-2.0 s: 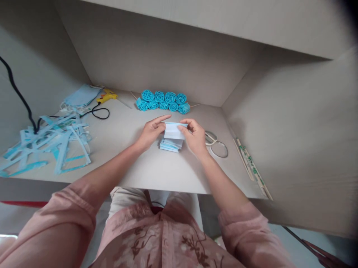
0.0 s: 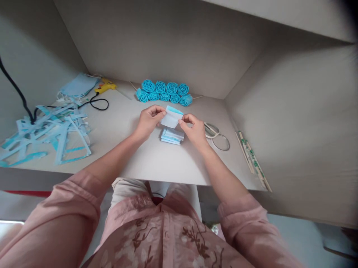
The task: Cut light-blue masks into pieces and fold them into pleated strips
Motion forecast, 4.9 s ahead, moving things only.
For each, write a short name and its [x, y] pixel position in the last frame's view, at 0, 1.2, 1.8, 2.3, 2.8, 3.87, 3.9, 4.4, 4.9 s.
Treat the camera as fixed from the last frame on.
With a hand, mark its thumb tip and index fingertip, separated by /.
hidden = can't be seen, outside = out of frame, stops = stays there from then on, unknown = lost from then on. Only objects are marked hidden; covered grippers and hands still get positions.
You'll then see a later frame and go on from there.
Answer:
folded light-blue mask piece: [172, 117] [176, 126] [175, 119] [173, 117] [177, 124] [177, 124] [177, 124] [180, 121] [175, 126]
left hand: [166, 113]/[165, 113] [175, 122]/[172, 124] [172, 117]/[169, 119] [171, 115]/[168, 118] [174, 123]/[172, 126] [175, 122]/[171, 127] [175, 122]/[171, 126] [174, 122]/[172, 123] [174, 121]/[173, 123]
right hand: [179, 121]/[181, 123] [179, 119]/[179, 121] [178, 121]/[179, 114] [175, 123]/[176, 111] [181, 118]/[180, 119] [183, 117]/[181, 119] [183, 117]/[181, 119] [188, 114]/[185, 116] [175, 123]/[176, 116]

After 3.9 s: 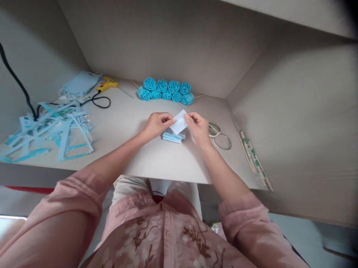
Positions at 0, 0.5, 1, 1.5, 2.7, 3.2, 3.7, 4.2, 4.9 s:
folded light-blue mask piece: [179, 122] [182, 120] [177, 124] [175, 115] [182, 119] [179, 123] [179, 124] [177, 124] [175, 115]
left hand: [177, 121]/[173, 125] [176, 121]/[174, 121] [176, 119]/[175, 121] [172, 112]/[169, 116] [176, 122]/[173, 125] [176, 120]/[175, 122] [177, 121]/[173, 124] [177, 121]/[175, 122] [173, 112]/[169, 115]
right hand: [185, 116]/[183, 118] [190, 112]/[187, 115] [177, 121]/[178, 114] [179, 120]/[182, 109] [186, 114]/[186, 116] [182, 118]/[181, 118] [181, 118]/[181, 118] [180, 119]/[180, 119] [179, 119]/[181, 109]

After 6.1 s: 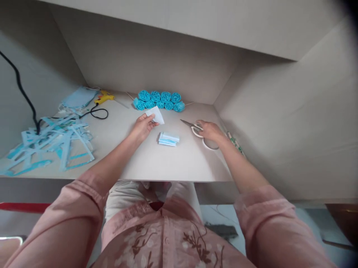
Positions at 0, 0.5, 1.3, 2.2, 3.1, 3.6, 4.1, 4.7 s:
folded light-blue mask piece: [156, 115] [151, 112] [148, 112] [155, 114] [154, 114] [151, 113] [156, 117] [159, 117]
white-handled scissors: [196, 128] [176, 117] [174, 130] stops
left hand: [156, 114]/[155, 113] [150, 112]/[151, 110] [147, 111]/[147, 110] [155, 114]/[156, 113] [154, 113]/[155, 112] [153, 109]/[154, 112] [159, 113]/[160, 116] [161, 115]/[162, 117]
right hand: [200, 131]/[196, 123] [180, 121]/[171, 117] [175, 125]/[165, 132] [173, 124]/[165, 131] [173, 123]/[165, 130] [173, 125]/[164, 129] [173, 124]/[163, 121] [172, 124]/[166, 119]

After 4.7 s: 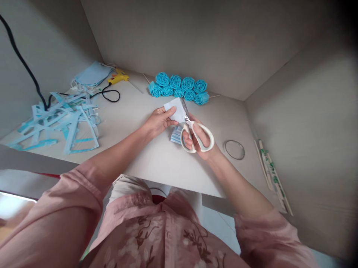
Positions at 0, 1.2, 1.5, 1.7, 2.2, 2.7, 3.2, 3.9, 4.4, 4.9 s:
folded light-blue mask piece: [176, 109] [177, 114] [177, 114] [177, 114] [173, 110] [180, 120] [192, 121] [199, 115] [194, 118] [189, 123]
white-handled scissors: [192, 128] [194, 127] [194, 127] [195, 126] [215, 126] [230, 133] stops
left hand: [178, 107]/[179, 110] [182, 109]/[182, 113] [182, 108]/[182, 113] [182, 108]/[181, 112] [177, 105]/[173, 109] [187, 115]/[181, 121] [190, 120]/[182, 125] [187, 118]/[179, 126] [182, 108]/[187, 118] [188, 119]/[185, 124]
right hand: [193, 122]/[185, 112] [195, 121]/[186, 112] [195, 121]/[187, 110] [195, 122]/[187, 109] [213, 126]/[216, 119] [191, 125]/[185, 124] [191, 122]/[191, 124] [207, 113]/[207, 121] [201, 116]/[200, 121] [192, 123]/[199, 105]

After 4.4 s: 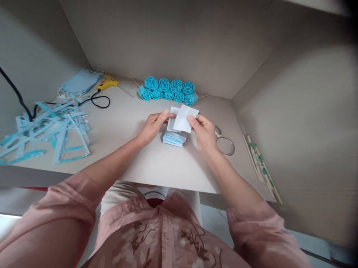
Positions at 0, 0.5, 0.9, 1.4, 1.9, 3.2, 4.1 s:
folded light-blue mask piece: [183, 118] [178, 123] [180, 127] [178, 128] [178, 125] [181, 120] [180, 121]
left hand: [169, 110]/[176, 119] [177, 120]/[175, 125] [178, 125]/[178, 112] [177, 124]/[175, 127] [178, 121]/[176, 124] [179, 122]/[173, 128] [175, 116]/[172, 124]
right hand: [189, 116]/[189, 121] [181, 123]/[187, 106] [183, 121]/[182, 122] [183, 122]/[182, 120] [185, 121]/[185, 122] stops

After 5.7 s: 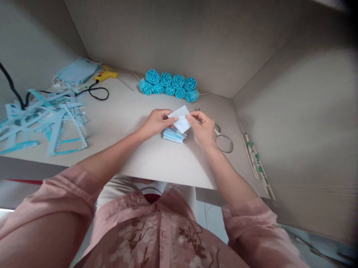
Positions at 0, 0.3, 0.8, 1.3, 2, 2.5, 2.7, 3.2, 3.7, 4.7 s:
folded light-blue mask piece: [181, 119] [192, 111] [199, 115] [176, 131] [176, 131] [177, 131] [179, 128] [174, 134] stops
left hand: [182, 119]/[173, 124] [184, 122]/[180, 127] [176, 158]/[178, 148] [173, 164]/[178, 152] [168, 161]/[172, 150] [168, 161]/[172, 150] [168, 160]/[173, 150] [168, 160]/[173, 151] [169, 142]/[176, 134] [170, 146]/[173, 140]
right hand: [187, 116]/[186, 118] [198, 109]/[197, 112] [200, 111]/[200, 115] [176, 129]/[179, 131] [177, 130]/[176, 125] [178, 127]/[177, 128] [184, 123]/[184, 124] [177, 130]/[177, 131] [175, 130]/[173, 131] [174, 132]/[175, 133]

